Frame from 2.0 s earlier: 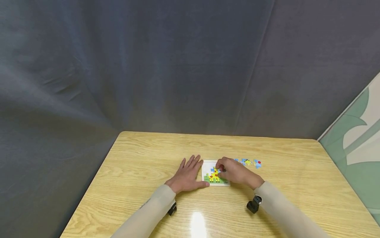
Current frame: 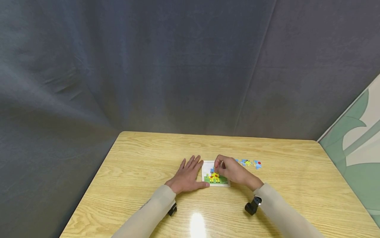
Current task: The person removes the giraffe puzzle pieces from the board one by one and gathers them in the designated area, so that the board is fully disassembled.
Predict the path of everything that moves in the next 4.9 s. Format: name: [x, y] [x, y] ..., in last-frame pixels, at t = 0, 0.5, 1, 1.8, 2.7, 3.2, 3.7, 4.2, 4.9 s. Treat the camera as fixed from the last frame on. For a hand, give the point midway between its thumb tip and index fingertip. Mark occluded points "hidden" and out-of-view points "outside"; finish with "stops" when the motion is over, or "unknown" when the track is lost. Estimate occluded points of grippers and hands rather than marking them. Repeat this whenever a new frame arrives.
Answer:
yellow and blue giraffe body puzzle piece: [214, 174] [215, 174] [220, 171] [239, 170] [251, 174] [250, 175] hidden hidden hidden
right hand: [220, 169] [220, 170] [224, 166] [244, 165] [254, 171] [252, 171] [243, 170] [232, 171] [229, 173]

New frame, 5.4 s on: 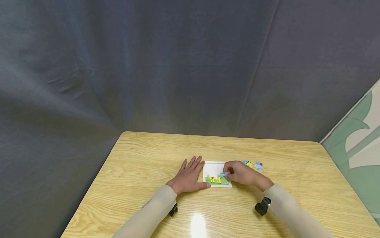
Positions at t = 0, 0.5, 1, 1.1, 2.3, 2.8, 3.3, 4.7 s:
light blue sky puzzle piece: [224, 174] [224, 174] [223, 173] [222, 172] [244, 167] [253, 170] [261, 172] [263, 176]
right hand: [229, 176] [229, 176] [229, 176] [228, 175] [249, 168] [258, 169] [266, 171] [263, 171]

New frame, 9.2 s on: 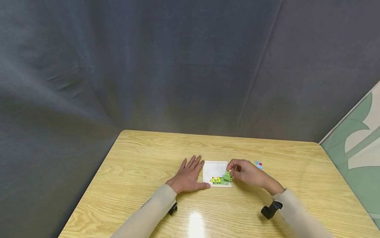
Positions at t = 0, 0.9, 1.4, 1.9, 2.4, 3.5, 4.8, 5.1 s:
green corner puzzle piece with tree: [227, 177] [243, 183] [241, 186] stops
green and yellow giraffe legs puzzle piece: [216, 180] [216, 180] [216, 180] [216, 180] [216, 180] [215, 180] [231, 175] [239, 177]
right hand: [233, 173] [246, 181] [244, 183] [240, 179] [227, 178] [221, 182] [237, 173] [246, 174]

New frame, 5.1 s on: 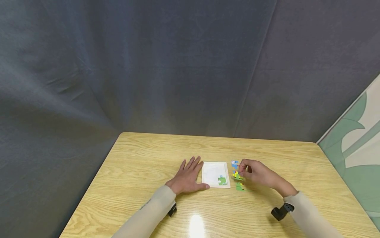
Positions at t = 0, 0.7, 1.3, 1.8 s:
green and yellow giraffe legs puzzle piece: [238, 177] [252, 183] [253, 186] [253, 188]
right hand: [245, 174] [258, 181] [259, 185] [258, 186]

